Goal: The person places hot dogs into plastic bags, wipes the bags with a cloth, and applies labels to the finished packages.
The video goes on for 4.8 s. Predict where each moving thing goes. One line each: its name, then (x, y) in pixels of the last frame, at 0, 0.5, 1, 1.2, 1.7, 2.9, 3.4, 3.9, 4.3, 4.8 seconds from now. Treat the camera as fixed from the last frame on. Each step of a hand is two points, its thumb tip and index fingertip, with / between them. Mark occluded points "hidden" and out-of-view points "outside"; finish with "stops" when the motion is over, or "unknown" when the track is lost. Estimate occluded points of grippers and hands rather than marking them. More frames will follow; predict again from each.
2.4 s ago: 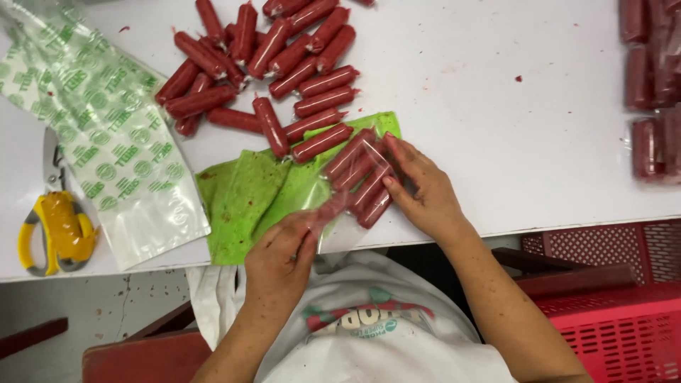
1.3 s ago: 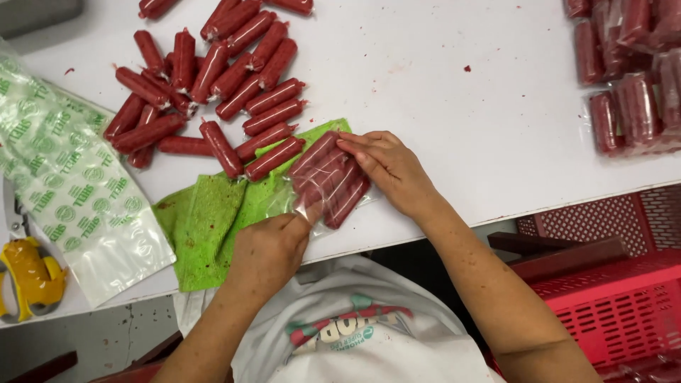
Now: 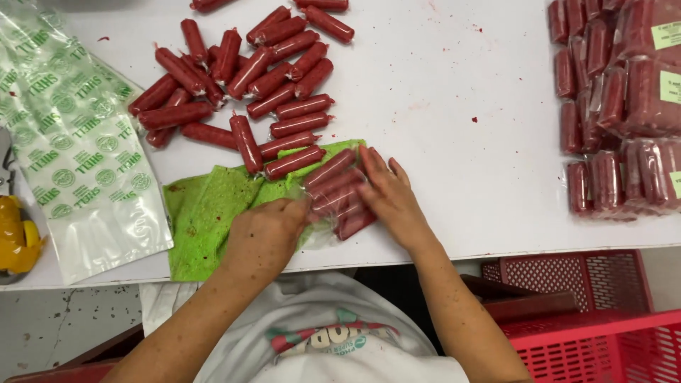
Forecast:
clear plastic bag of sausages: (336, 196) (343, 191) (335, 178) (334, 196) (342, 204) (362, 208) (362, 204) (369, 209) (369, 195) (362, 218)
left hand: (305, 215)/(300, 215) (324, 221)/(315, 206) (306, 223)/(309, 222) (300, 248)/(283, 248) (305, 257)/(294, 270) (356, 244)/(371, 227) (335, 225)/(342, 209) (373, 223)/(369, 204) (371, 206)/(356, 196) (315, 254)/(272, 202)
right hand: (370, 182)/(362, 147) (371, 159)/(354, 127) (333, 235)/(319, 184) (343, 238)/(314, 206) (322, 249)/(299, 226) (390, 268)/(386, 265) (371, 256)/(356, 225) (359, 280)/(357, 276) (357, 270)/(354, 263) (371, 227)/(383, 177)

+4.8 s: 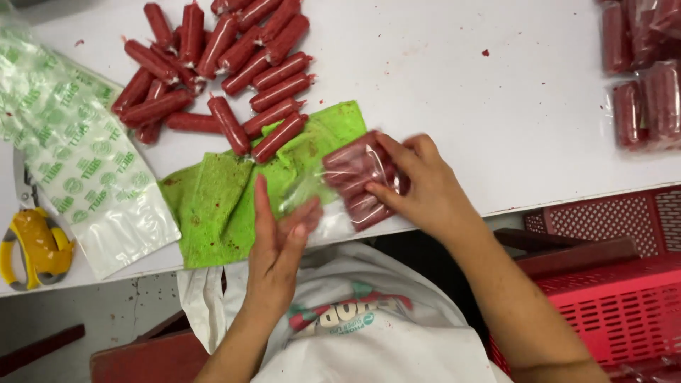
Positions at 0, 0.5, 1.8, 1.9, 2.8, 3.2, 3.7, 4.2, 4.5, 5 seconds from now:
clear plastic bag of sausages: (356, 184) (363, 194) (385, 172) (387, 167) (390, 163) (402, 169) (394, 170) (410, 173) stops
green paper label: hidden hidden hidden hidden hidden (398, 158) (292, 157) (322, 193) (369, 175) (399, 177)
left hand: (302, 227)/(259, 180) (371, 212)/(312, 142) outside outside unknown
right hand: (370, 192)/(378, 136) (353, 235)/(353, 159) (375, 206)/(385, 131) (401, 184)/(410, 123) (408, 148)/(406, 124) (405, 175)/(432, 107) (395, 224)/(418, 128) (416, 229)/(428, 120) (417, 230)/(428, 120) (418, 228)/(421, 125)

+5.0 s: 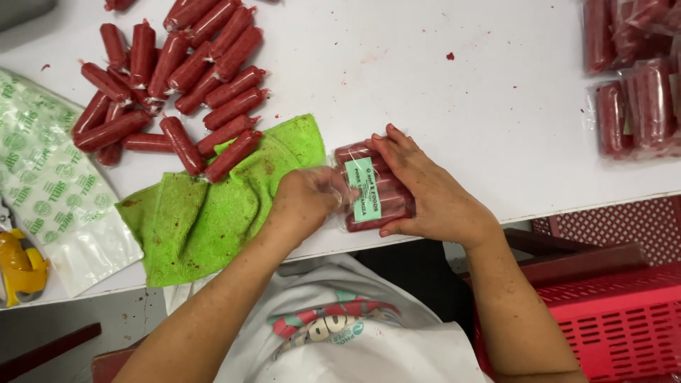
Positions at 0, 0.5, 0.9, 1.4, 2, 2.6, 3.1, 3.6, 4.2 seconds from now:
clear plastic bag of sausages: (371, 185) (373, 185) (374, 190) (372, 211) (385, 221) (353, 191) outside outside hidden
green paper label: (363, 189) (372, 187) (367, 192) (381, 212) hidden hidden outside outside hidden
green cloth: (221, 207) (221, 207) (221, 207) (221, 207) (221, 207) (221, 207) (221, 207) (234, 189) (215, 208)
left hand: (348, 196)/(350, 194) (332, 184)/(337, 173) (317, 195)/(331, 178) (300, 246)/(300, 244) (323, 229)/(333, 217) (334, 211)/(341, 174) (322, 186)/(325, 148) (325, 189)/(333, 167) (197, 231)/(199, 203)
right hand: (378, 244)/(374, 138) (399, 231)/(398, 132) (404, 216)/(394, 117) (330, 172)/(321, 164) (418, 206)/(422, 193) (361, 225)/(421, 103) outside outside (393, 45)/(398, 23)

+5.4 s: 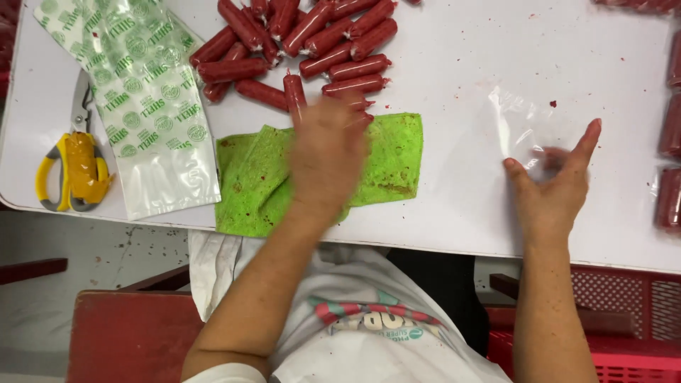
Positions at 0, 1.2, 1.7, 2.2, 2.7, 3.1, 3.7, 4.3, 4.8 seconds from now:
clear plastic bag: (532, 133) (503, 150) (515, 150) (520, 152) (520, 142) (520, 151) (513, 156) (520, 156) (512, 153)
red sausage: (296, 100) (296, 100) (296, 100) (296, 100) (296, 100) (296, 100) (296, 100) (392, 189) (392, 161)
red sausage: (232, 70) (226, 64) (371, 168) (374, 166) (374, 166) (374, 166) (374, 166) (385, 168) (382, 144)
red sausage: (260, 7) (260, 7) (260, 7) outside (315, 61) (379, 176) (368, 186) (382, 180) (386, 155)
red sausage: (283, 18) (283, 18) (283, 18) (283, 18) (283, 18) (283, 18) (284, 2) (381, 189) hidden
left hand: (366, 112)/(337, 112) (271, 106)/(280, 81) (355, 160)/(357, 154) outside (327, 78)/(326, 40) (381, 178)/(384, 151) (297, 15)/outside (397, 195)/(421, 186) (357, 179)/(411, 168)
right hand: (515, 161)/(604, 124) (484, 206)/(485, 203) (494, 209)/(481, 200) (498, 209)/(485, 193) (486, 203)/(482, 191) (490, 206)/(485, 195) (489, 218)/(471, 207) (494, 212)/(475, 200) (488, 213)/(478, 192)

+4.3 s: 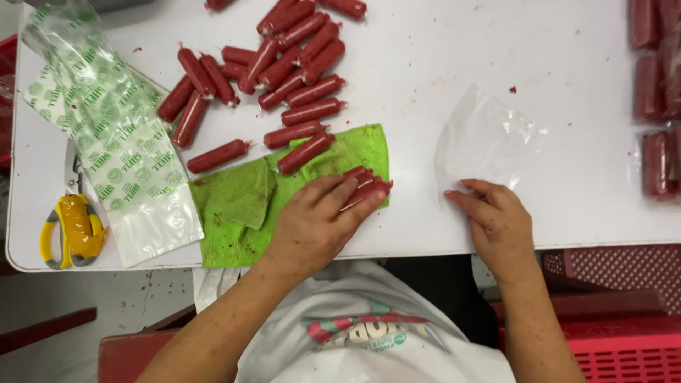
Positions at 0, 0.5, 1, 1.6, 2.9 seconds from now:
clear plastic bag: (487, 144) (478, 142) (477, 144) (435, 166) (417, 164)
red sausage: (368, 196) (367, 168) (365, 151) (410, 238) (421, 187)
red sausage: (352, 178) (352, 154) (349, 141) (406, 206) (403, 151)
red sausage: (361, 188) (364, 162) (364, 146) hidden hidden
left hand: (360, 203)/(380, 192) (329, 192)/(376, 174) (343, 187)/(363, 159) (381, 254)/(400, 196) (402, 213)/(404, 156)
right hand: (473, 203)/(451, 194) (466, 205)/(452, 185) (448, 206)/(438, 178) (425, 230)/(410, 173) (374, 224)/(349, 187)

